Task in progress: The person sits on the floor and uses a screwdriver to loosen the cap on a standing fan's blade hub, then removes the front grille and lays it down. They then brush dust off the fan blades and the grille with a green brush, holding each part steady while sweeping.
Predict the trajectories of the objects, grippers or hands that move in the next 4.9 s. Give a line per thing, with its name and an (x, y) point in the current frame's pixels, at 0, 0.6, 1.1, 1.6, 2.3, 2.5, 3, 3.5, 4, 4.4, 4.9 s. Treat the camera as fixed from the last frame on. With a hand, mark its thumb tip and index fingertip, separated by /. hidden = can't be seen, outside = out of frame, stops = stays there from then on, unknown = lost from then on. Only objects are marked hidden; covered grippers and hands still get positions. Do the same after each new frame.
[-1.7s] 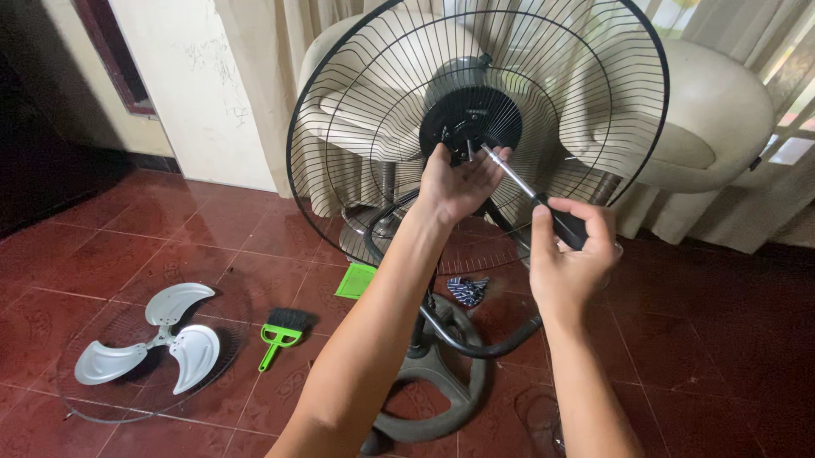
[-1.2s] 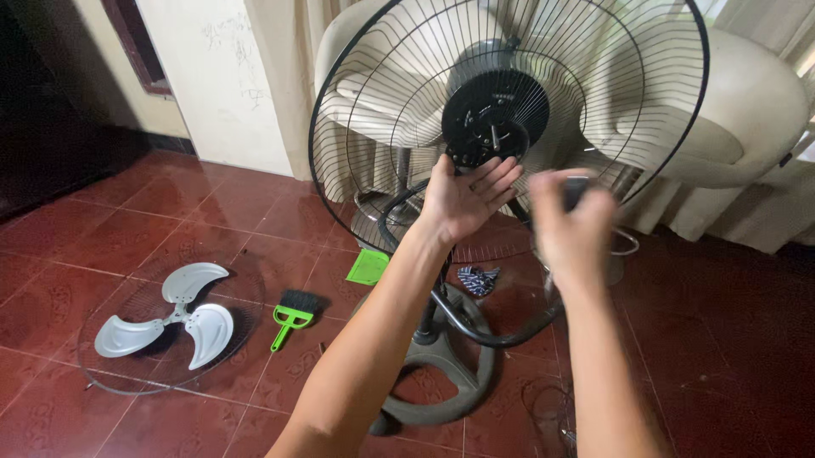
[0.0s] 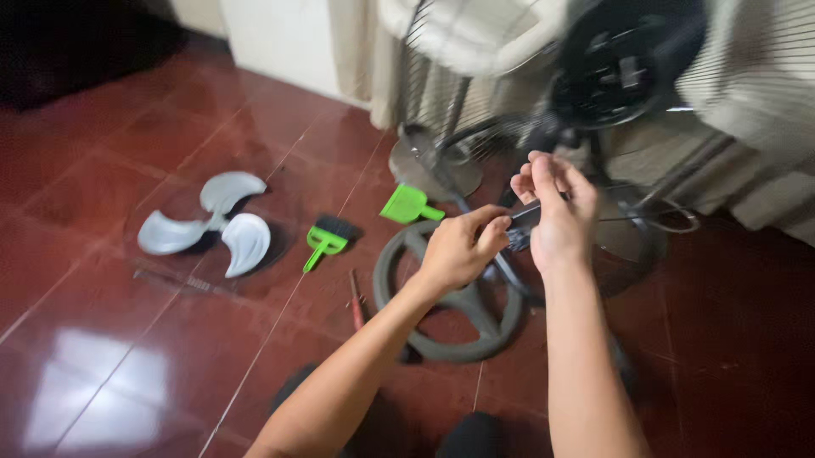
black-handled screwdriver: (520, 219) (355, 326) (359, 348) (357, 342) (348, 322) stops
black wire fan grille with center ring: (605, 84) hidden hidden hidden hidden hidden (616, 87) (621, 94) (458, 79) (196, 171) (195, 203)
left hand: (506, 226)/(506, 215) (358, 331)/(356, 319) (360, 357)/(364, 345) (360, 343)/(365, 342) (372, 317)/(369, 308) (383, 263)/(384, 252) (433, 135)/(417, 96) (411, 93)/(430, 80) (256, 146)/(271, 121) (125, 270)/(127, 247) (136, 298)/(143, 284)
right hand: (541, 159)/(535, 157) (379, 294)/(381, 289) (380, 332)/(381, 328) (375, 329)/(377, 324) (377, 301)/(379, 296) (388, 270)/(390, 257) (627, 217)/(668, 235) (639, 219)/(641, 217) (595, 226)/(599, 216) (398, 220)/(396, 210) (341, 251)/(345, 247)

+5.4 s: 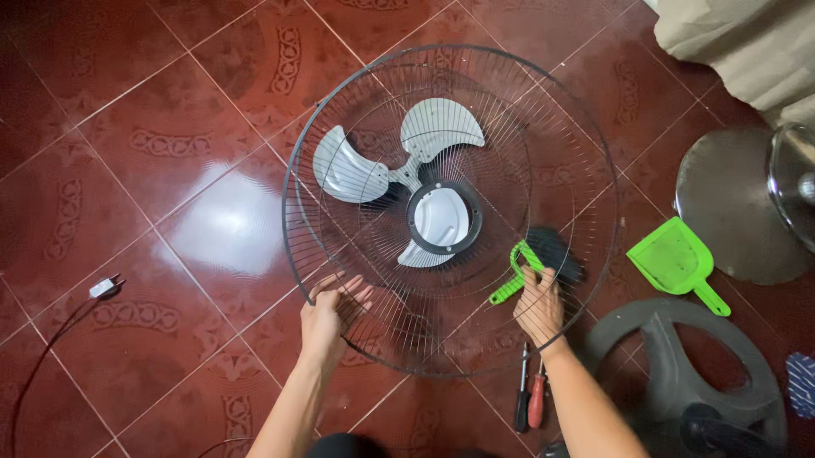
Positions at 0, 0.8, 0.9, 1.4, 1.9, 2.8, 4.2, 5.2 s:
black wire fan grille with center ring: (444, 218) (451, 167) (457, 158) (445, 159) (478, 152) (571, 187) (586, 192) (568, 173)
green hand brush: (535, 266) (591, 291) (586, 288) (539, 220) (518, 305) (621, 251) (567, 312) (658, 313)
left hand: (332, 289)/(338, 275) (350, 271)/(346, 252) (349, 266)/(347, 247) (375, 278)/(372, 254) (385, 254)/(386, 235) (457, 267)/(456, 248) (460, 262)/(464, 240) (436, 256)/(444, 232)
right hand: (528, 294)/(526, 263) (645, 314)/(616, 285) (628, 306)/(602, 277) (568, 243)/(562, 224) (535, 293)/(539, 293) (643, 268)/(632, 262) (586, 312)/(578, 313) (638, 312)/(662, 311)

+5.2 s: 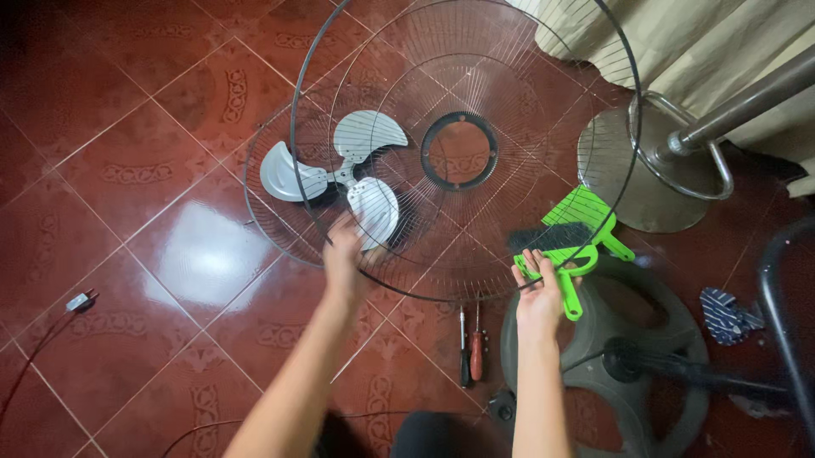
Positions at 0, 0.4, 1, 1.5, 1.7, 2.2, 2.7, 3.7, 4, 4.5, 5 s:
black wire fan grille with center ring: (458, 151) (440, 143) (465, 158) (469, 142) (481, 162) (468, 148) (470, 138) (449, 134) (452, 125) (499, 138) (488, 152)
green hand brush: (556, 260) (628, 272) (491, 274) (482, 286) (505, 259) (481, 293) (633, 267) (593, 235) (487, 242) (545, 189) (526, 232)
left hand: (357, 227)/(367, 210) (382, 247)/(383, 230) (386, 252)/(391, 237) (391, 247)/(397, 232) (390, 245)/(396, 228) (383, 239)/(391, 224) (358, 217)/(368, 200) (394, 252)/(390, 232) (391, 240)/(389, 221) (406, 240)/(406, 221) (399, 249)/(399, 229)
right hand: (542, 262)/(564, 260) (625, 282)/(626, 271) (499, 277)/(502, 277) (490, 286)/(491, 284) (519, 263)/(515, 264) (492, 289)/(490, 290) (627, 261)/(634, 264) (587, 266)/(602, 250) (493, 254)/(498, 240) (552, 212)/(560, 194) (540, 247)/(539, 238)

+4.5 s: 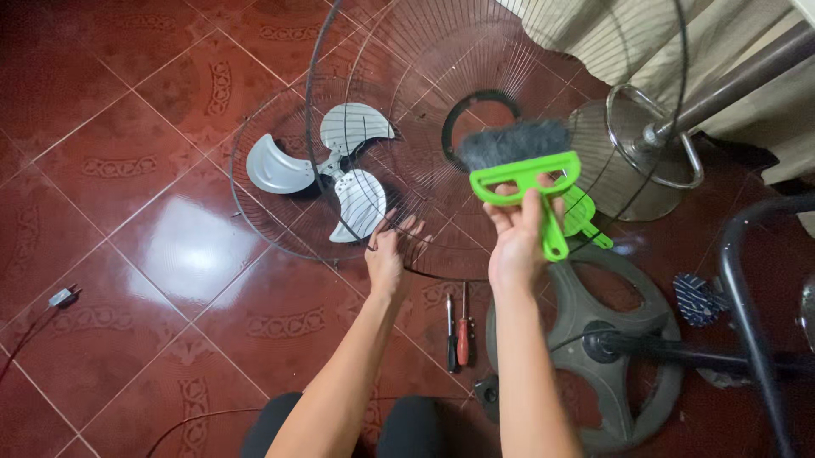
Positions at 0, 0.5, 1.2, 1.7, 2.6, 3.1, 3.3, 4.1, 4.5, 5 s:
black wire fan grille with center ring: (481, 130) (471, 144) (455, 141) (469, 120) (474, 115) (478, 141) (473, 124) (468, 134) (476, 138) (494, 124)
green hand brush: (525, 177) (508, 220) (600, 262) (528, 245) (488, 203) (519, 185) (475, 249) (483, 275) (584, 260) (525, 249)
left hand: (392, 230)/(392, 211) (385, 238)/(385, 220) (359, 225)/(364, 206) (328, 180)/(325, 159) (374, 215)/(379, 203) (373, 228)/(378, 216) (372, 215)/(376, 204) (360, 208)/(365, 196) (340, 180)/(351, 171) (396, 224)/(395, 207)
right hand: (531, 199)/(539, 182) (520, 233)/(520, 224) (571, 258)/(591, 267) (524, 255)/(539, 251) (492, 221)/(501, 205) (520, 212)/(525, 199) (483, 256)/(487, 252) (501, 277)/(500, 277) (582, 248)/(586, 253) (525, 256)/(517, 247)

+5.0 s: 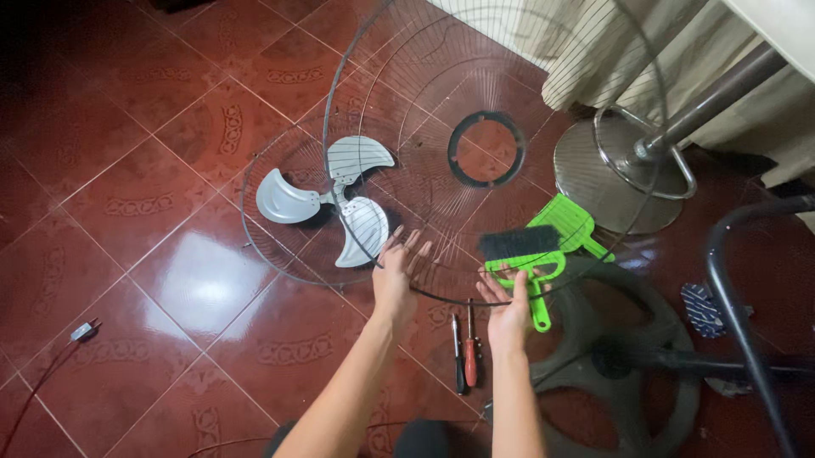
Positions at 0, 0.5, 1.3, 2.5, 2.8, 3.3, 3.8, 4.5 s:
black wire fan grille with center ring: (486, 149) (466, 138) (468, 183) (455, 171) (456, 176) (468, 189) (454, 171) (456, 168)
green hand brush: (525, 266) (574, 233) (507, 220) (567, 271) (612, 289) (537, 286) (566, 318) (466, 304)
left hand: (398, 248)/(397, 231) (382, 236)/(383, 220) (384, 262)/(387, 248) (366, 248)/(371, 235) (349, 226)/(358, 211) (349, 219)/(354, 207) (374, 254)/(376, 242) (373, 246)/(372, 234)
right hand: (525, 273)/(517, 265) (559, 256)/(574, 237) (515, 241)/(518, 227) (543, 288)/(562, 284) (603, 293)/(612, 296) (539, 290)/(548, 286) (577, 314)/(567, 309) (473, 304)/(478, 300)

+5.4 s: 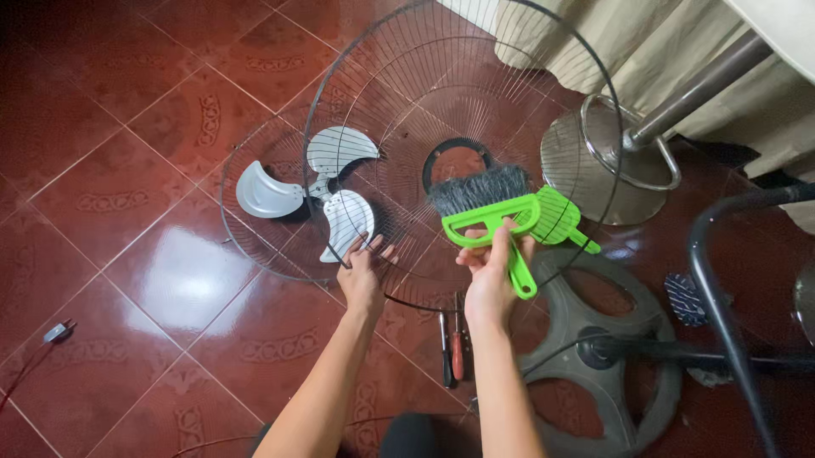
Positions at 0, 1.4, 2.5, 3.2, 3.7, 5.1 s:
black wire fan grille with center ring: (458, 173) (460, 158) (479, 166) (477, 159) (453, 165) (467, 150)
green hand brush: (490, 219) (502, 276) (526, 209) (494, 221) (619, 285) (475, 215)
left hand: (362, 249)/(364, 235) (362, 242)/(370, 232) (376, 239)/(378, 222) (370, 233)/(375, 216) (341, 219)/(348, 204) (382, 239)/(378, 224)
right hand: (503, 236)/(501, 230) (508, 281)/(493, 273) (531, 227)/(531, 220) (505, 237)/(508, 226) (586, 267)/(610, 276) (487, 229)/(487, 221)

